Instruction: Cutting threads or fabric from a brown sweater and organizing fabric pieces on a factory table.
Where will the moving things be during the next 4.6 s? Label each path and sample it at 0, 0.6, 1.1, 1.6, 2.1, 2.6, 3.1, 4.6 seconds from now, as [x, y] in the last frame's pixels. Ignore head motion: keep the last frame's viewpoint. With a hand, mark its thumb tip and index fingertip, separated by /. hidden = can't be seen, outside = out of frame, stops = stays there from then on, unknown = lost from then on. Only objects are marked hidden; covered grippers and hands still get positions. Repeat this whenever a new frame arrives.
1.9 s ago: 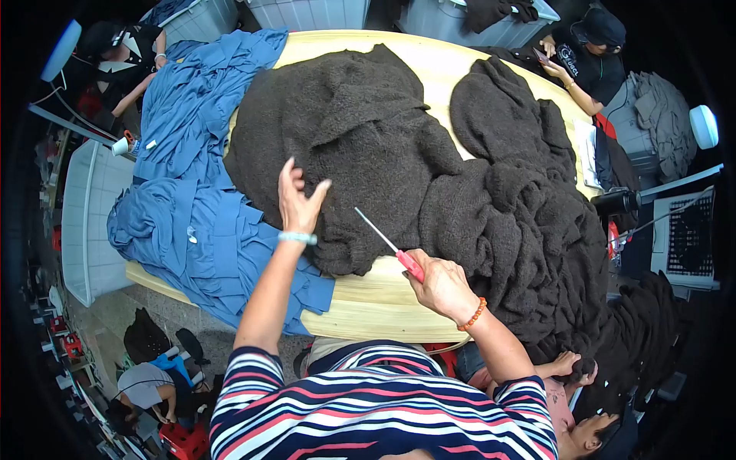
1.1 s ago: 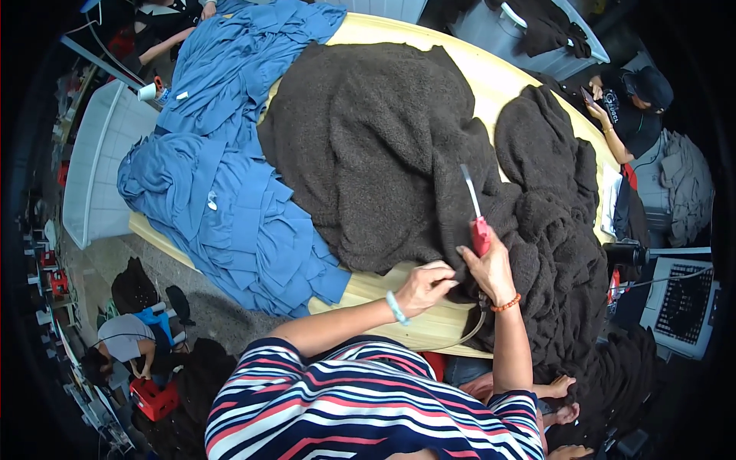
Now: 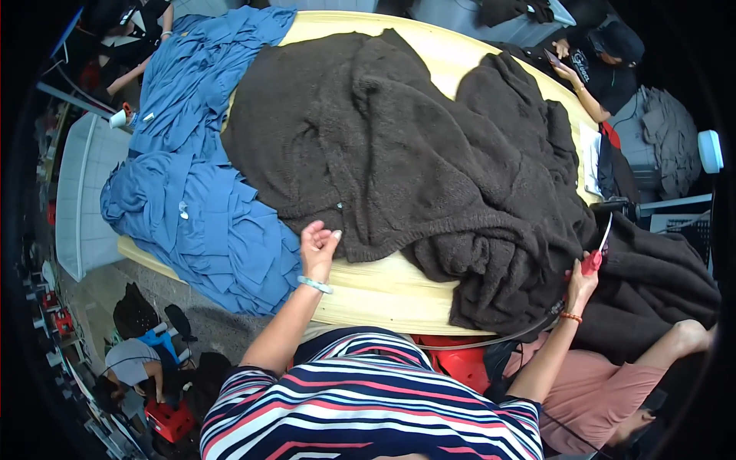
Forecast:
red air blow gun with metal nozzle: [593, 260] [525, 242] [494, 258] [433, 244] [422, 247] [426, 281] [420, 310] [418, 249]
dark brown knit cardigan: [420, 161] [424, 162] [434, 167] [428, 170] stops
left hand: [336, 229]/[318, 219] [361, 240]/[343, 231] [418, 232]/[418, 212] [390, 200]/[398, 170] [386, 203]/[398, 176] [389, 235]/[394, 201] [385, 264]/[393, 239] [381, 188]/[383, 179]
right hand: [576, 260]/[587, 251] [507, 246]/[513, 230] [481, 266]/[487, 249] [430, 256]/[438, 249] [421, 257]/[430, 256] [426, 293]/[435, 289] [422, 321]/[432, 316] [421, 260]/[430, 257]

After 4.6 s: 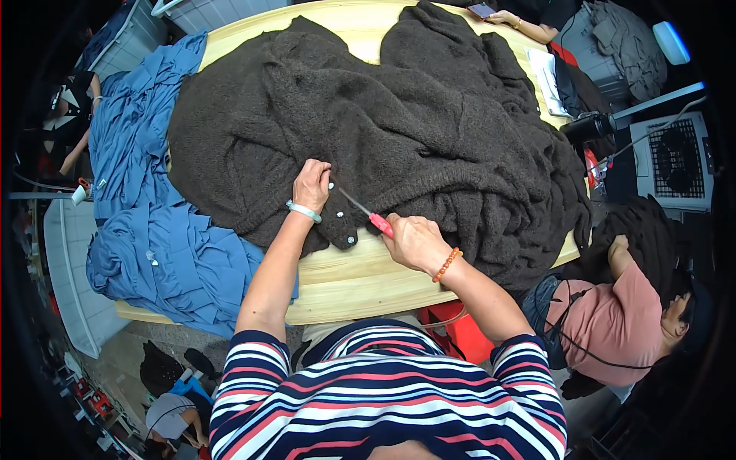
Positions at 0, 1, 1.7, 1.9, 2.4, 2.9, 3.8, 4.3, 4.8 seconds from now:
red air blow gun with metal nozzle: [379, 223] [402, 257] [361, 258] [449, 134] [545, 190] [357, 254] [357, 197] [380, 200] [343, 191]
dark brown knit cardigan: [374, 144] [373, 142] [381, 121] [452, 152] [473, 139] stops
dark brown knit cardigan: [232, 152] [232, 152] [232, 152] [232, 152] [282, 127] [281, 126] [274, 120] [284, 114] [283, 115]
left hand: [330, 173]/[328, 164] [346, 237]/[339, 222] [397, 176]/[400, 171] [519, 238]/[530, 231] [305, 180]/[308, 151] [293, 185]/[293, 181] [301, 184]/[297, 176] [319, 154]/[312, 138] [303, 153]/[306, 150]
right hand: [386, 234]/[396, 228] [405, 268]/[412, 257] [366, 259]/[368, 248] [427, 147]/[436, 145] [527, 190]/[541, 174] [368, 261]/[362, 241] [362, 211]/[365, 194] [380, 214]/[383, 199] [352, 203]/[358, 196]

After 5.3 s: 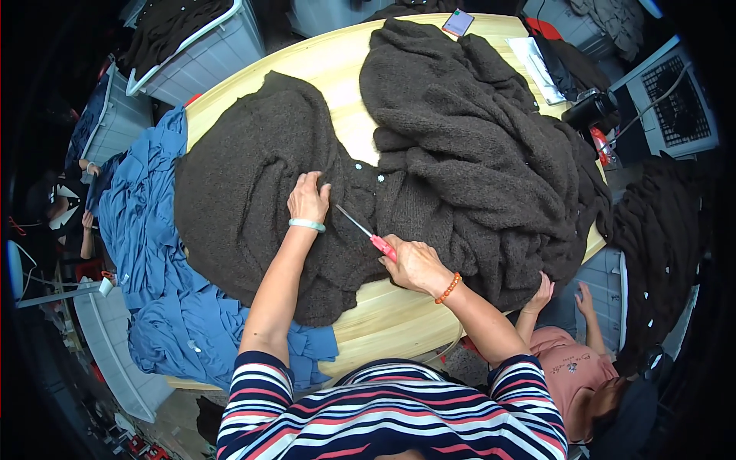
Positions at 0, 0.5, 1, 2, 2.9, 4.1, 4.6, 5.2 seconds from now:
red air blow gun with metal nozzle: [382, 245] [364, 225] [360, 224] [376, 287] [384, 259] [384, 228] [442, 228] [427, 268]
dark brown knit cardigan: [278, 190] [280, 188] [277, 178] [273, 199] [271, 200] [220, 247] [230, 239] [254, 225]
left hand: [327, 184]/[318, 178] [314, 192]/[316, 187] [310, 191]/[310, 186] [316, 242]/[316, 236] [328, 189]/[329, 190] [277, 294]/[295, 292] [246, 272]/[252, 259] [335, 276]/[347, 266]
right hand: [385, 259]/[389, 246] [368, 241]/[373, 232] [362, 243]/[367, 230] [383, 302]/[387, 289] [391, 270]/[398, 256] [370, 255]/[361, 233] [423, 250]/[417, 230] [417, 286]/[411, 273]

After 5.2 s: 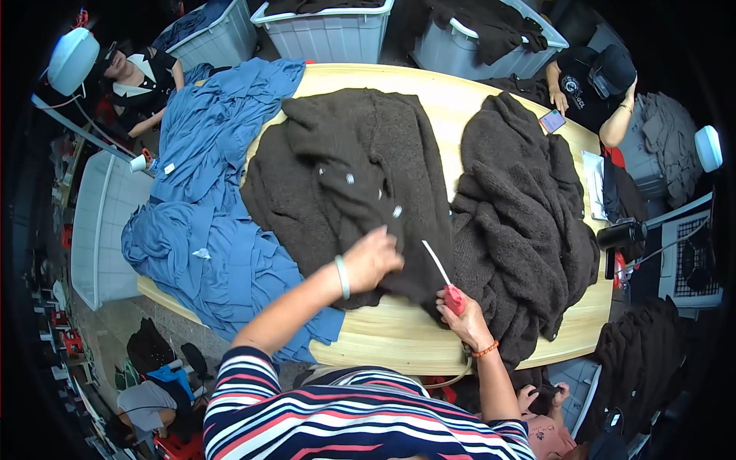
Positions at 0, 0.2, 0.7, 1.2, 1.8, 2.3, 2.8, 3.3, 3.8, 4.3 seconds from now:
red air blow gun with metal nozzle: [454, 297] [469, 297] [442, 286] [438, 271] [405, 236] [407, 244] [410, 244] [398, 238] [405, 247] [409, 269]
left hand: [381, 267]/[395, 264] [385, 280]/[393, 262] [387, 242]/[383, 226] [382, 224]/[383, 201] [380, 230]/[382, 213] [381, 231]/[384, 212] [347, 191]/[335, 178] [348, 194]/[345, 189] [332, 192]/[328, 165] [344, 217]/[341, 219]
right hand: [439, 308]/[439, 296] [454, 303]/[457, 293] [436, 296]/[441, 282] [433, 281]/[438, 269] [406, 250]/[415, 247] [406, 256]/[415, 249] [404, 254]/[412, 246] [396, 249]/[405, 242] [399, 258]/[406, 245] [408, 280]/[414, 270]

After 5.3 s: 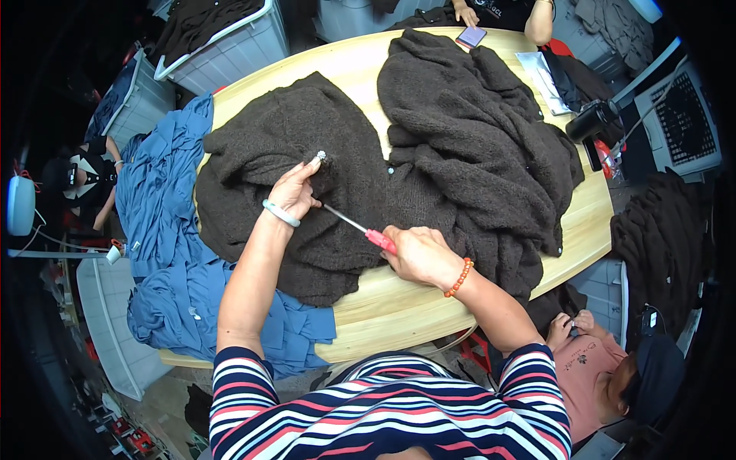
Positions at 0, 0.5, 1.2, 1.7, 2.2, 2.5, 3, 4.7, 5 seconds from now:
red air blow gun with metal nozzle: [379, 239] [393, 229] [352, 247] [389, 236] [392, 241] [396, 242] [390, 244] hidden [469, 218]
dark brown knit cardigan: [301, 178] [304, 173] [303, 171] [302, 171] [303, 172] [302, 175] [303, 176] [436, 110] [461, 163]
left hand: [316, 161]/[321, 156] [321, 191]/[320, 172] [293, 182]/[298, 175] [318, 193]/[310, 175] [322, 205]/[316, 200] [334, 180]/[326, 165] [336, 199]/[341, 201] [571, 160]/[556, 163] [572, 260]/[580, 234]
right hand: [390, 247]/[395, 241] [397, 240]/[402, 232] [365, 251]/[370, 243] [391, 248]/[396, 240] [395, 254]/[400, 246] [399, 252]/[402, 242] [397, 253]/[403, 243] [414, 269]/[411, 253] [463, 232]/[467, 210]

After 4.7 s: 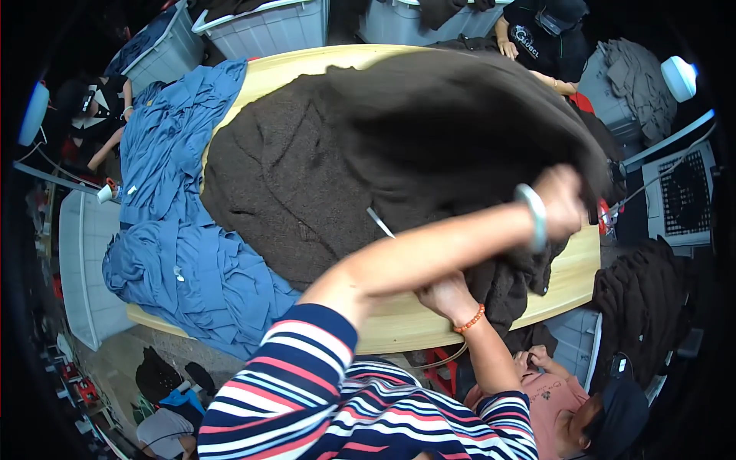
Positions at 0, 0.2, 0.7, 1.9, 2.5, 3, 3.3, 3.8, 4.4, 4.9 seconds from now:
red air blow gun with metal nozzle: hidden [470, 239] [423, 223] [457, 234] [438, 238] [436, 238] [425, 241] [430, 229] [307, 175] [356, 102]
dark brown knit cardigan: [466, 132] [473, 186] [482, 182] stops
dark brown knit cardigan: [293, 184] [293, 184] [311, 174] [303, 183] [293, 182] [299, 184] [309, 183] [320, 183] [321, 188] [309, 167]
left hand: [576, 204]/[563, 204] [558, 294]/[568, 273] [367, 258]/[363, 223] [322, 235]/[333, 221] [219, 241]/[215, 231] [322, 276]/[324, 267] [269, 230]/[245, 222] [360, 258]/[349, 240] [366, 288]/[362, 283] [303, 276]/[301, 268]
right hand: [412, 275]/[413, 259] [462, 251]/[470, 231] [417, 238]/[428, 211] [446, 244]/[455, 223] [430, 247]/[437, 227] [426, 250]/[432, 229] [415, 250]/[419, 229] [419, 239]/[423, 218] [308, 202]/[320, 174] [338, 121]/[346, 109]

